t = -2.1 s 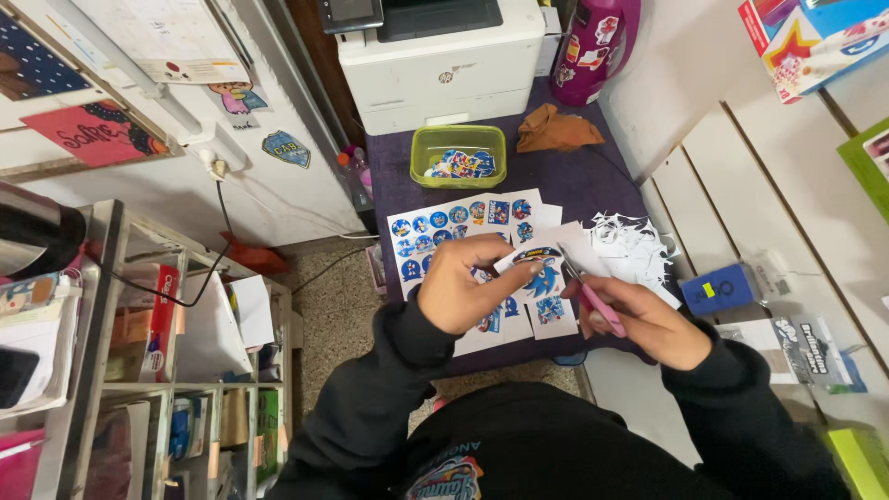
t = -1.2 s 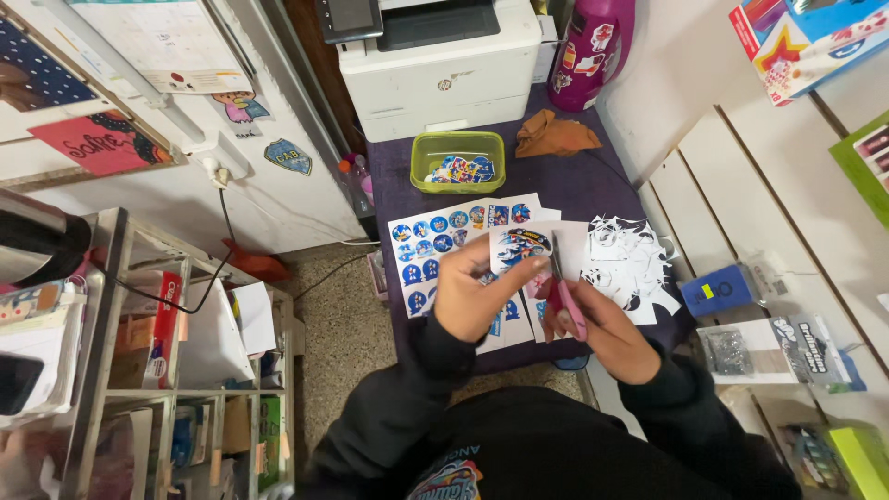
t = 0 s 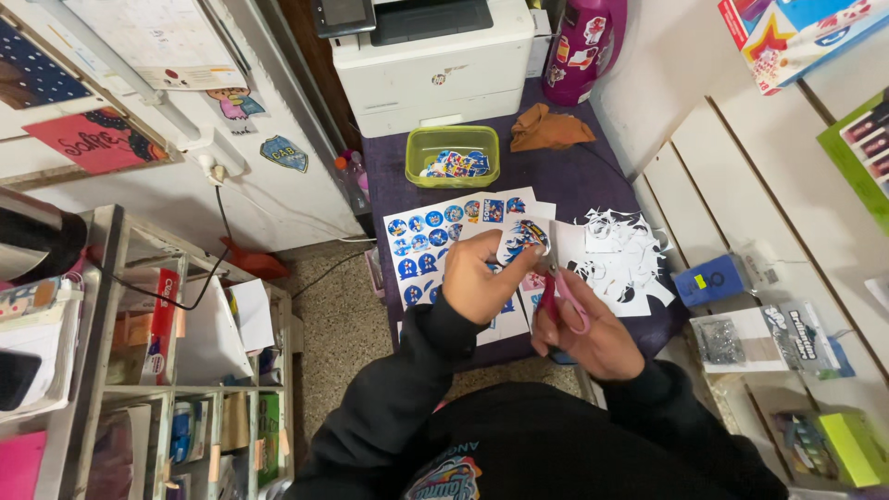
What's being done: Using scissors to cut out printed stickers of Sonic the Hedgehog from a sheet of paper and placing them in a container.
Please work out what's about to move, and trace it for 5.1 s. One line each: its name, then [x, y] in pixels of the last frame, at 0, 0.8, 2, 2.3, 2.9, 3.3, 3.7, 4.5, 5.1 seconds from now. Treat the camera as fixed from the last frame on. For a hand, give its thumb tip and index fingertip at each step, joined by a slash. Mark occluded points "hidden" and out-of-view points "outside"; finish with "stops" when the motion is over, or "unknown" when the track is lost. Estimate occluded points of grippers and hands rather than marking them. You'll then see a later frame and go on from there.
pink-handled scissors: [558, 285] [569, 280] [579, 281] [581, 282] [583, 275] [580, 266] [579, 270] stops
Sonic sticker with dark logo banner: [524, 242] [529, 237] [542, 245] [543, 247] [549, 238] [543, 231] [539, 216] [543, 235] [544, 234]
left hand: [534, 248]/[515, 269] [533, 244]/[528, 254] [542, 244]/[533, 259] [544, 249]/[536, 258] [537, 236]/[534, 240] [548, 237]/[543, 235] [536, 228]/[530, 228] [539, 242]/[535, 243] [537, 241]/[532, 242]
right hand: [577, 305]/[545, 274] [570, 299]/[543, 274] [577, 298]/[555, 289] [580, 304]/[560, 299] [580, 296]/[560, 279] [574, 285]/[551, 271] [576, 291]/[557, 279] [577, 299]/[554, 290] [574, 294]/[554, 282]

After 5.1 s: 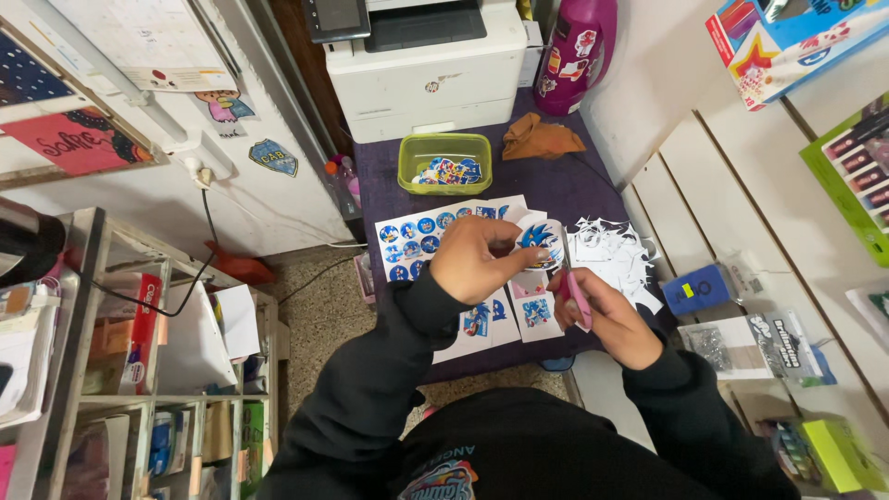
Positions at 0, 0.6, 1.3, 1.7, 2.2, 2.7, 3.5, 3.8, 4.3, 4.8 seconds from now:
pink-handled scissors: [572, 282] [600, 271] [606, 256] [613, 265] [603, 265] [553, 269] [586, 289] [568, 253] [537, 275] [577, 225]
Sonic sticker with dark logo banner: [539, 243] [575, 239] [583, 232] [506, 172] hidden hidden hidden hidden hidden hidden
round Sonic sticker with yellow ring: hidden hidden hidden hidden hidden hidden [489, 263] [502, 291] [516, 335] [490, 251]
left hand: [532, 250]/[527, 250] [572, 246]/[566, 239] [569, 237]/[569, 229] [495, 176]/[491, 172] [402, 158]/[397, 165] [458, 284]/[438, 267] [500, 281]/[508, 263] [525, 342]/[538, 324] [476, 301]/[468, 274] [493, 273]/[484, 273]
right hand: [568, 302]/[549, 290] [597, 293]/[575, 282] [600, 274]/[588, 267] [604, 271]/[594, 275] [593, 269]/[583, 274] [547, 280]/[540, 279] [575, 301]/[568, 295] [549, 278]/[545, 255] [556, 288]/[532, 259] [552, 244]/[566, 207]

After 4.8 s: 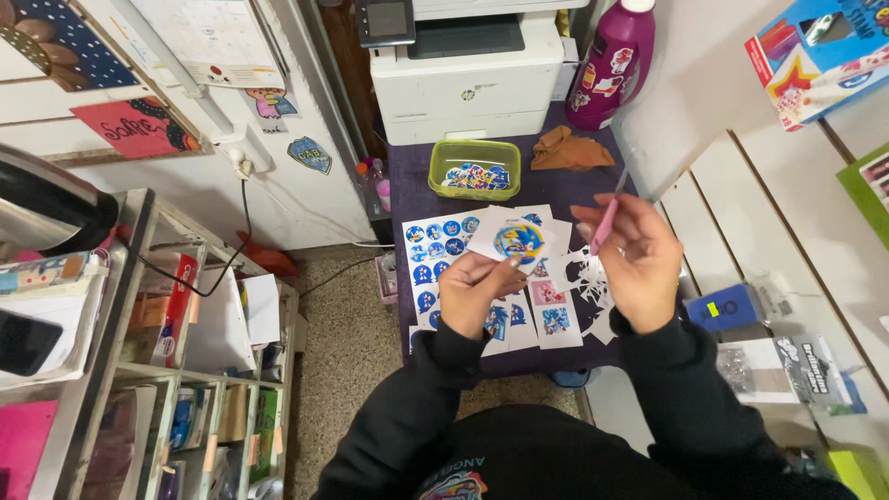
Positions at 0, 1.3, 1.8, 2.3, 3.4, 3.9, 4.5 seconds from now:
pink-handled scissors: [607, 217] [570, 294] [575, 297] [572, 293] [588, 302] [584, 298] [581, 291]
round Sonic sticker with yellow ring: [518, 242] [532, 256] [538, 259] [540, 255] [544, 261] stops
left hand: [520, 263]/[510, 263] [547, 265]/[537, 258] [551, 271]/[540, 266] [554, 266]/[543, 263] [539, 273]/[533, 271] stops
right hand: [581, 234]/[597, 199] [567, 317]/[546, 308] [571, 322]/[552, 318] [567, 315]/[550, 309] [593, 319]/[576, 316] [591, 322]/[574, 316] [584, 313]/[565, 304]

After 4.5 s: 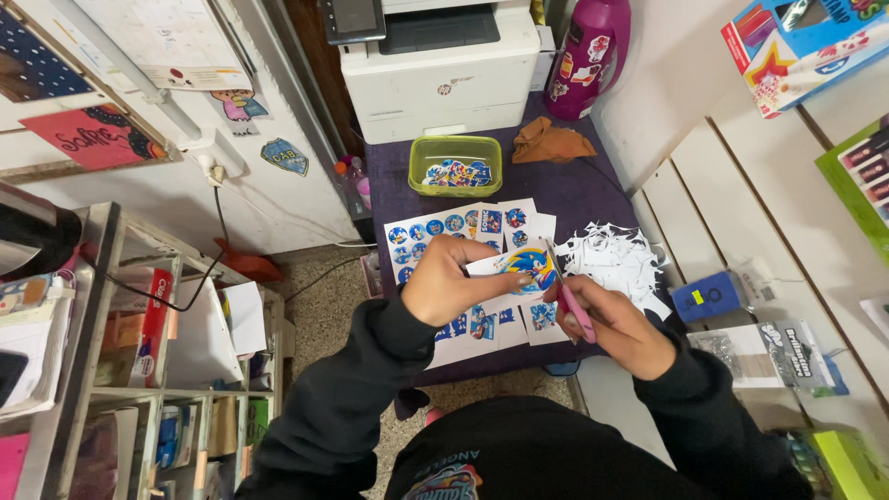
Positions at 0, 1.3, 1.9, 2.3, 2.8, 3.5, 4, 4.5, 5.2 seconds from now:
pink-handled scissors: [565, 292] [561, 281] [577, 284] [582, 283] [588, 284] [585, 262] [591, 277] stops
round Sonic sticker with yellow ring: [528, 269] [521, 246] [536, 251] [541, 251] [552, 269] [537, 243] [548, 258] stops
left hand: [518, 279]/[515, 273] [531, 254]/[522, 248] [534, 262]/[522, 261] [537, 260]/[521, 265] [549, 277]/[534, 278] [531, 253]/[517, 261] [541, 266]/[525, 272] stops
right hand: [569, 314]/[550, 306] [561, 305]/[546, 298] [578, 303]/[559, 295] [584, 302]/[566, 299] [590, 304]/[571, 297] [589, 279]/[567, 276] [597, 303]/[571, 295] [596, 301]/[574, 298] [598, 304]/[578, 301]

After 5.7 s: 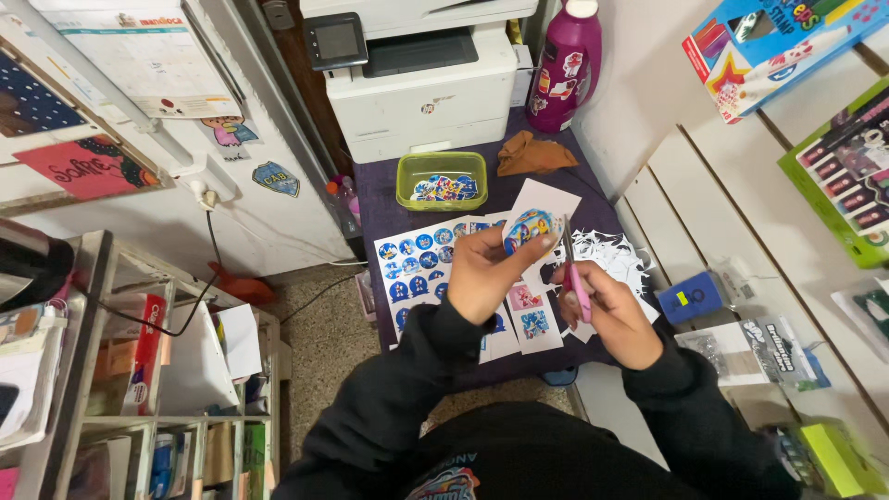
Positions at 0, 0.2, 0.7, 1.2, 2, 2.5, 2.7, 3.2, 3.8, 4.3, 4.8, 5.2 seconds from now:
pink-handled scissors: [572, 272] [572, 274] [577, 283] [578, 284] [580, 275] [580, 278] [582, 282] [582, 282] [582, 286] [589, 287] [598, 273] [603, 258]
round Sonic sticker with yellow ring: [529, 233] [530, 240] [530, 248] [532, 252] [541, 240] [543, 244] [543, 245] [543, 253] [547, 245] [555, 247] [568, 241] [576, 224]
left hand: [541, 247]/[534, 247] [542, 248]/[534, 252] [535, 254]/[523, 265] [533, 260]/[523, 263] [553, 244]/[545, 250] [549, 250]/[541, 255] [553, 251]/[545, 255] [549, 257]/[541, 268] [546, 251]/[543, 256] [555, 253]/[548, 260] [569, 244]/[563, 245] [576, 229]/[569, 229]
right hand: [569, 295]/[552, 282] [571, 298]/[553, 285] [580, 306]/[562, 299] [584, 305]/[565, 293] [578, 298]/[558, 285] [579, 302]/[561, 292] [580, 304]/[560, 297] [581, 304]/[558, 293] [585, 310]/[560, 297] [587, 309]/[566, 298] [597, 294]/[582, 301] [602, 277]/[584, 275]

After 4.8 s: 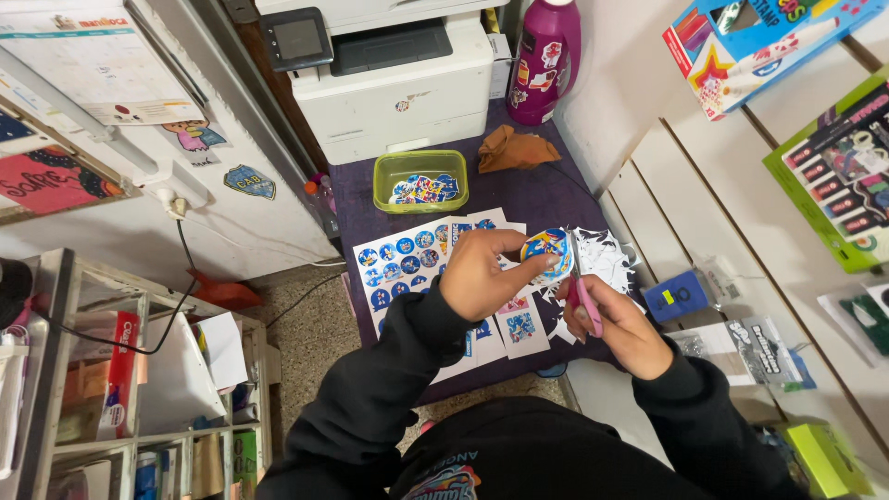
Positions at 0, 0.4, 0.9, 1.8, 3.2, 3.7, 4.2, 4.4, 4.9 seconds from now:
pink-handled scissors: [579, 285] [585, 265] [582, 249] [544, 267] [531, 322] [540, 321] [523, 267] [491, 246] [514, 214]
round Sonic sticker with yellow ring: [547, 253] [556, 231] [558, 215] hidden hidden hidden hidden hidden hidden
paper strip of Sonic stickers with SONIC logo: hidden hidden hidden [465, 291] [456, 294] [469, 308] [453, 306] stops
left hand: [548, 257]/[542, 257] [557, 236]/[549, 236] [553, 224]/[548, 226] [426, 272]/[413, 258] [467, 331]/[440, 299] [482, 379]/[493, 356] [464, 363]/[468, 347] [477, 379]/[465, 351] [463, 380]/[442, 352]
right hand: [579, 307]/[564, 314] [585, 286]/[566, 283] [578, 269]/[565, 262] [536, 278]/[531, 277] [526, 341]/[531, 317] [538, 331]/[532, 313] [514, 280]/[526, 257] [495, 266]/[496, 234] [532, 228]/[527, 200]

